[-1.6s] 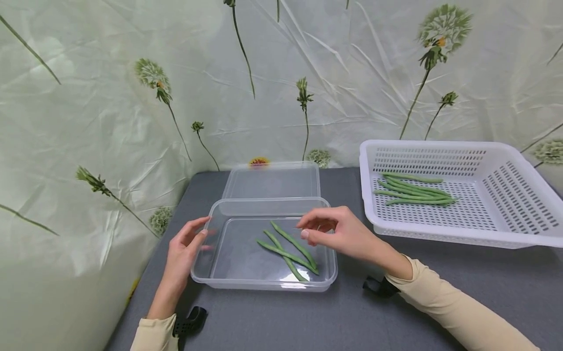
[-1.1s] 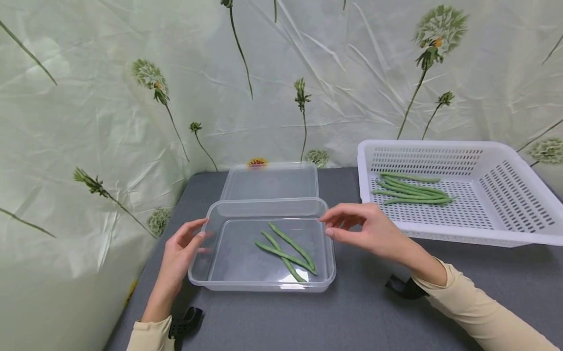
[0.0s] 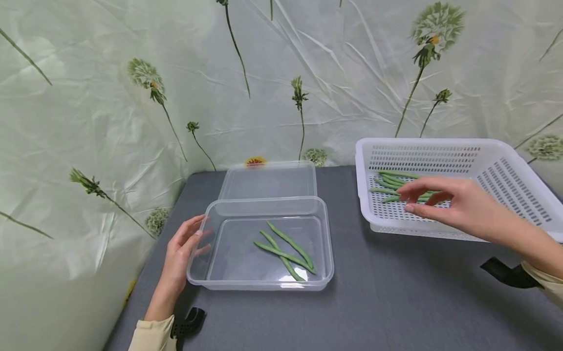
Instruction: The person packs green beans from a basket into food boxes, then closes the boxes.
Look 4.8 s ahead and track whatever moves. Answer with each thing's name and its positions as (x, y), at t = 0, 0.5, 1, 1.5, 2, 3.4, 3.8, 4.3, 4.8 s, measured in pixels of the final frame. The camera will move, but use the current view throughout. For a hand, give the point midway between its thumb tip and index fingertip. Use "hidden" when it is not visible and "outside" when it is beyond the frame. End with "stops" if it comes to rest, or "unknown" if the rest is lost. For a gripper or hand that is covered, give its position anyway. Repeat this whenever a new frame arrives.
right hand: (403, 206) (411, 186) (410, 175) (402, 172) (403, 173) (408, 169) (411, 163) (412, 167) (404, 169)

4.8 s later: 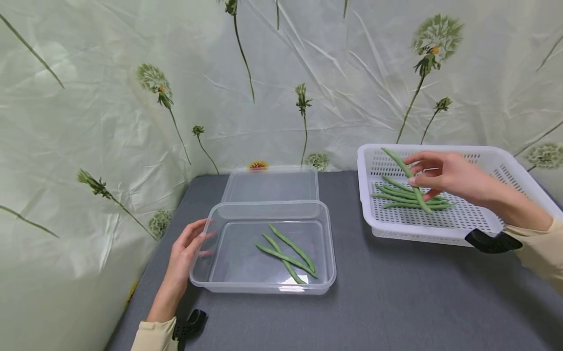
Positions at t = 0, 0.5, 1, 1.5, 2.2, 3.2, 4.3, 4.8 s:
green bean: (412, 178) (388, 176) (347, 192) (303, 224) (283, 248) (290, 248) stops
right hand: (405, 174) (383, 171) (343, 186) (296, 217) (275, 240) (331, 215) (402, 175) (406, 174)

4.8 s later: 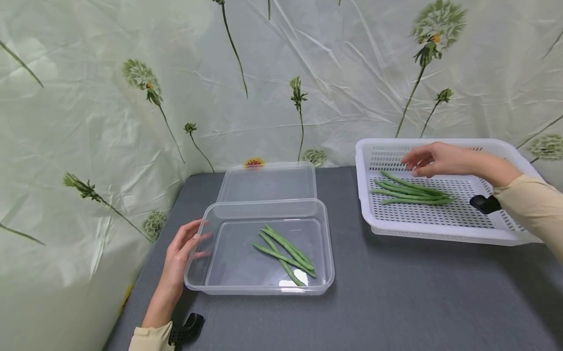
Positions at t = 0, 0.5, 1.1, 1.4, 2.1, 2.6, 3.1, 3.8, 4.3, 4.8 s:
green bean: (411, 185) (410, 186) (410, 185) (410, 181) (412, 177) (407, 175) (379, 182) (327, 207) (289, 245) (285, 256)
right hand: (406, 170) (403, 183) (403, 181) (400, 176) (403, 172) (402, 172) (376, 178) (325, 204) (282, 240) (278, 258)

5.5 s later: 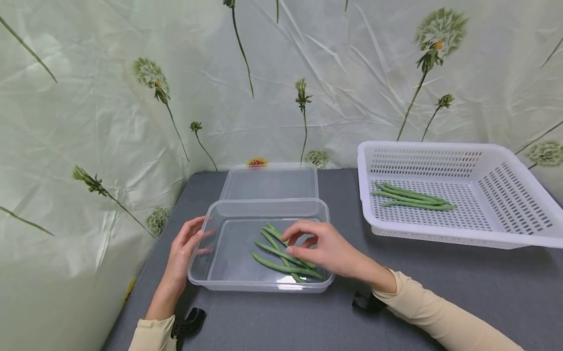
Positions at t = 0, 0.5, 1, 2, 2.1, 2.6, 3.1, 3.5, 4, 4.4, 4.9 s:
green bean: (414, 193) (414, 193) (414, 193) (414, 193) (414, 193) (413, 194) (413, 190) (415, 188) (418, 185) (416, 179) (406, 179)
right hand: (283, 248) (320, 230) (370, 200) (403, 179) (403, 182) (403, 191) (402, 188) (405, 184) (407, 177) (405, 168) (397, 168)

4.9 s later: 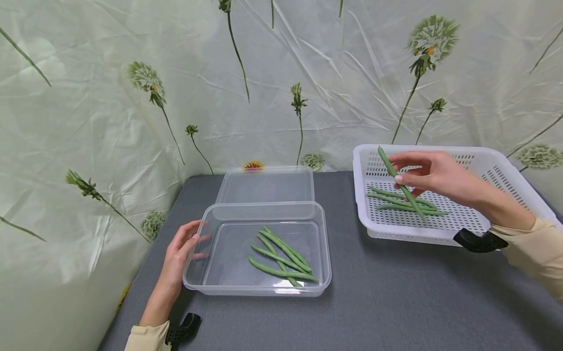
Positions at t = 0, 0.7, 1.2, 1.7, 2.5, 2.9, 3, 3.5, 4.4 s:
green bean: (399, 182) (356, 195) (312, 214) (293, 241) (291, 251) stops
right hand: (392, 171) (350, 182) (305, 206) (278, 233) (281, 237) (290, 238) (293, 238) (323, 236) (392, 208)

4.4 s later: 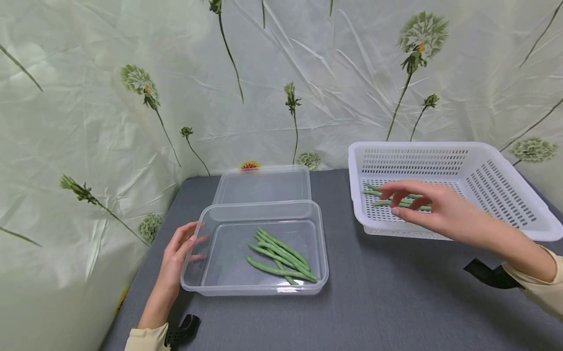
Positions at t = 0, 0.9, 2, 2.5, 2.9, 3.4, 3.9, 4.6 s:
green bean: (400, 194) (400, 194) (400, 194) (397, 189) (399, 181) (402, 178) (407, 177) (405, 183)
right hand: (386, 205) (395, 171) (392, 192) (392, 190) (394, 183) (397, 177) (402, 173) (400, 179)

